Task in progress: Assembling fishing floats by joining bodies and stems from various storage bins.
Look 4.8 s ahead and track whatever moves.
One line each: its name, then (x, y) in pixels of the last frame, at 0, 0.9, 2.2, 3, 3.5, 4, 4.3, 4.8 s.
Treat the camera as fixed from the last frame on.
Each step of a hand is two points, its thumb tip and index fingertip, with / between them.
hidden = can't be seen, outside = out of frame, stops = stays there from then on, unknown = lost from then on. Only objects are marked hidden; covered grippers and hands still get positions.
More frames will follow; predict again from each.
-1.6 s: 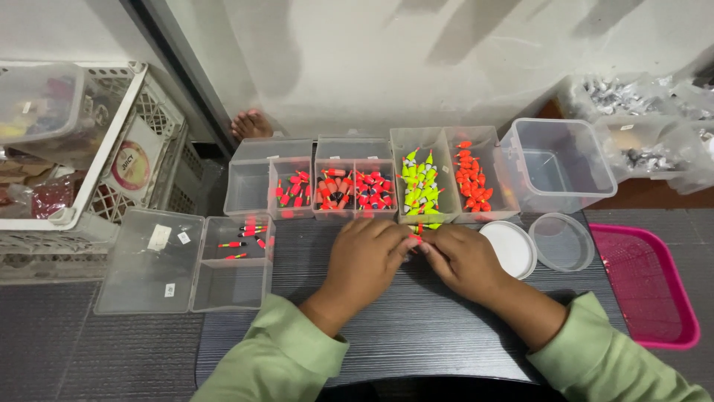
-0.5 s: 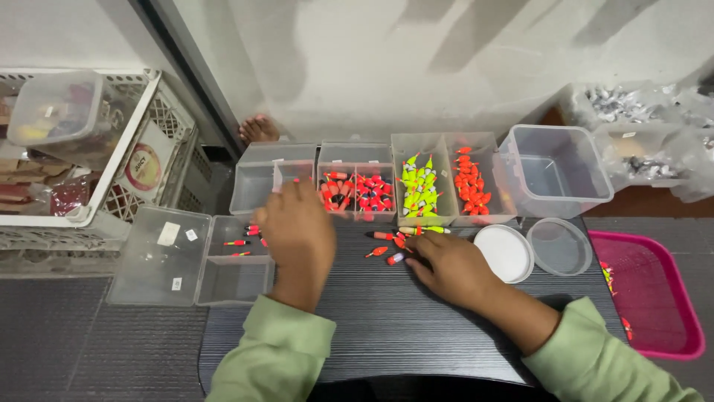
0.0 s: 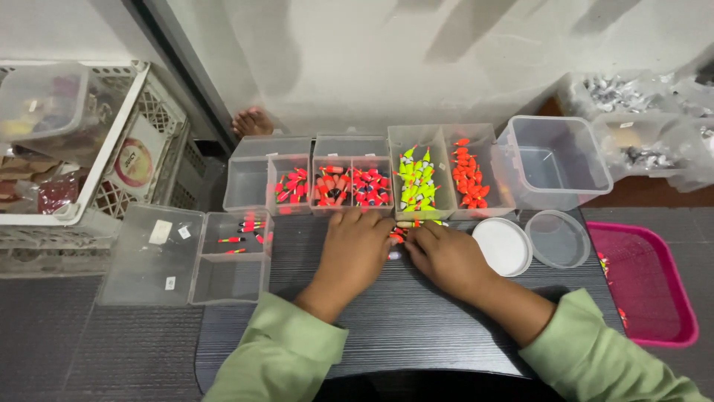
orange teardrop float: (396, 238) (405, 233) (407, 230) (406, 233) (410, 235) (442, 200) hidden hidden
left hand: (391, 242)/(390, 225) (410, 240)/(405, 225) (408, 236)/(408, 222) (409, 240)/(407, 223) (405, 238)/(405, 224) (391, 223)/(400, 207) (375, 249)/(376, 233) (370, 244)/(373, 233)
right hand: (410, 246)/(416, 239) (415, 239)/(415, 235) (419, 235)/(417, 230) (416, 240)/(412, 233) (417, 240)/(417, 234) (449, 211)/(456, 212) (464, 205)/(461, 199) (438, 222)/(437, 214)

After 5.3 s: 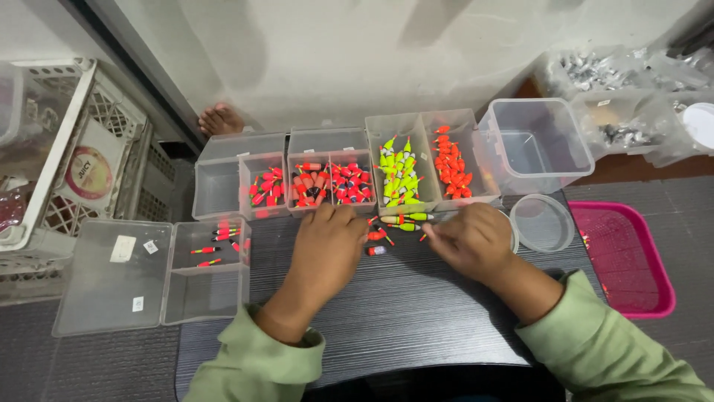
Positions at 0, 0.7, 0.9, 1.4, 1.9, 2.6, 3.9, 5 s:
orange teardrop float: (426, 233) (398, 238) (404, 238) (402, 239) (404, 240) (404, 238) (404, 237) (423, 209)
left hand: (363, 239)/(363, 230) (391, 241)/(387, 234) (392, 243)/(390, 235) (390, 240)/(388, 234) (392, 242)/(387, 239) (391, 240)/(387, 237) (391, 243)/(390, 237) (380, 227)/(376, 213)
right hand: (430, 226)/(442, 228) (410, 240)/(405, 229) (406, 243)/(406, 229) (402, 245)/(405, 225) (403, 245)/(405, 230) (401, 248)/(403, 220) (401, 248)/(409, 224) (424, 214)/(432, 205)

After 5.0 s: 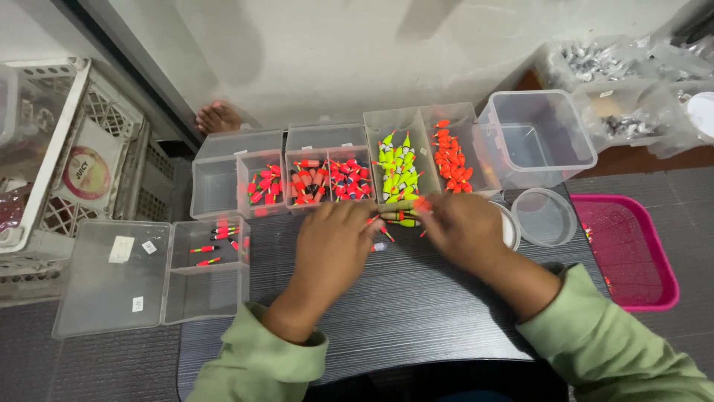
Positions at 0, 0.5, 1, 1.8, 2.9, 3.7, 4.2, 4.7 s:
salmon float with orange band: (371, 220) (376, 225) (390, 227) (393, 226) (394, 226) (395, 225) (396, 223) (312, 188)
left hand: (378, 225)/(373, 210) (369, 236)/(366, 224) (387, 238)/(385, 221) (392, 236)/(390, 219) (391, 231)/(390, 211) (391, 231)/(391, 217) (393, 232)/(394, 213) (345, 204)/(341, 194)
right hand: (422, 211)/(431, 201) (403, 230)/(398, 208) (408, 228)/(405, 220) (409, 228)/(413, 226) (409, 230)/(410, 224) (407, 229)/(416, 226) (410, 225)/(411, 219) (401, 230)/(400, 216)

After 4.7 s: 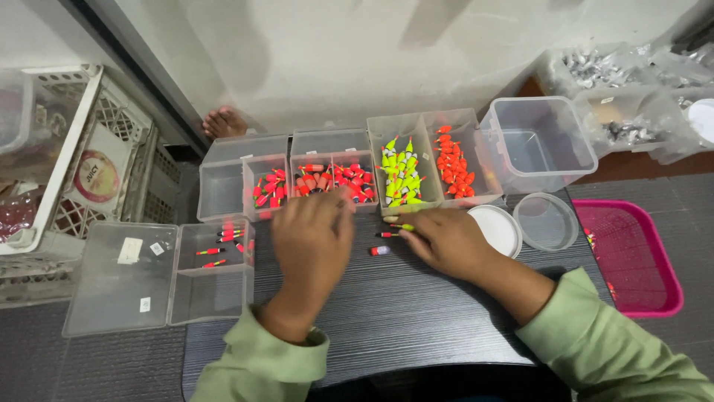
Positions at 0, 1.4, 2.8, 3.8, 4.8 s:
slim black and pink float: (386, 234) (396, 235) (398, 234) (398, 233) (234, 222)
left hand: (347, 207)/(344, 198) (397, 239)/(392, 228) (394, 238)/(392, 228) (397, 239)/(396, 224) (218, 219)/(217, 224)
right hand: (403, 233)/(402, 220) (404, 239)/(410, 237) (404, 237)/(405, 232) (404, 237)/(408, 231) (411, 223)/(410, 215)

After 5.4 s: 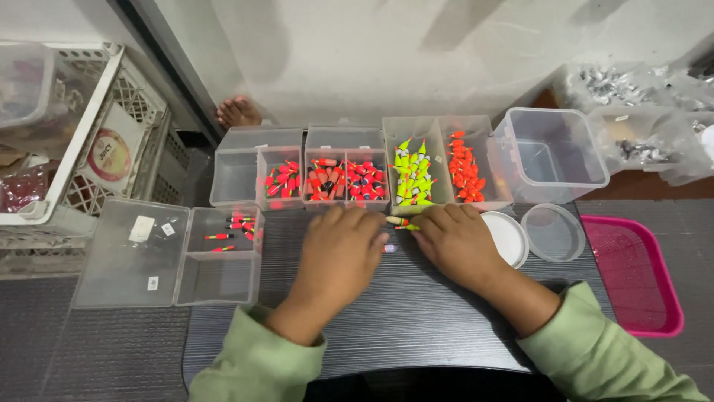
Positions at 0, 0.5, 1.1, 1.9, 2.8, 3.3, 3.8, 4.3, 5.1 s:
neon yellow float: (412, 227) (404, 231) (407, 234) (409, 236) (410, 237) (410, 236) (409, 236) (411, 237) (426, 208)
left hand: (383, 238)/(382, 220) (390, 237)/(392, 228) (393, 238)/(392, 233) (395, 240)/(393, 236) (395, 239)/(395, 236) (395, 238)/(395, 236) (396, 238)/(395, 237) (397, 239)/(395, 239) (397, 230)/(394, 212)
right hand: (414, 231)/(415, 219) (413, 236)/(409, 223) (415, 238)/(415, 223) (413, 242)/(413, 224) (414, 240)/(417, 225) (412, 243)/(418, 222) (414, 240)/(416, 226) (412, 244)/(418, 224) (431, 217)/(439, 206)

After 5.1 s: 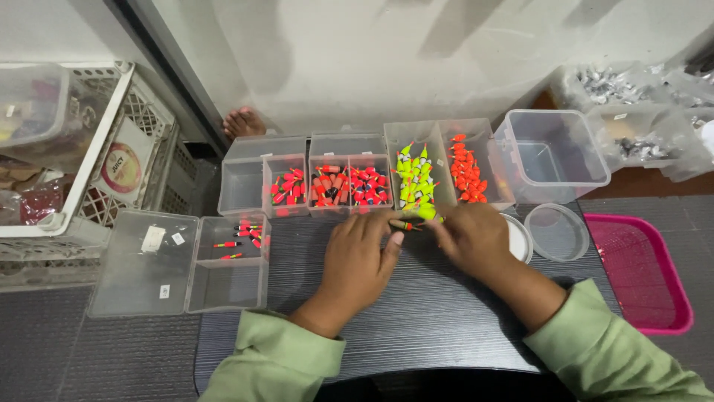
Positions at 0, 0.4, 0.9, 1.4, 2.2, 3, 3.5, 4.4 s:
tan float with orange tip: (402, 224) (403, 226) (401, 240) (405, 239) (405, 234) stops
left hand: (399, 235)/(395, 217) (395, 234)/(395, 223) (399, 241)/(390, 237) (412, 247)/(406, 229) (408, 240)/(403, 228) (407, 238)/(406, 223) (412, 245)/(410, 226) (407, 242)/(408, 226)
right hand: (432, 220)/(441, 210) (415, 235)/(416, 223) (412, 243)/(412, 232) (417, 243)/(423, 241) (417, 239)/(421, 235) (417, 236)/(421, 233) stops

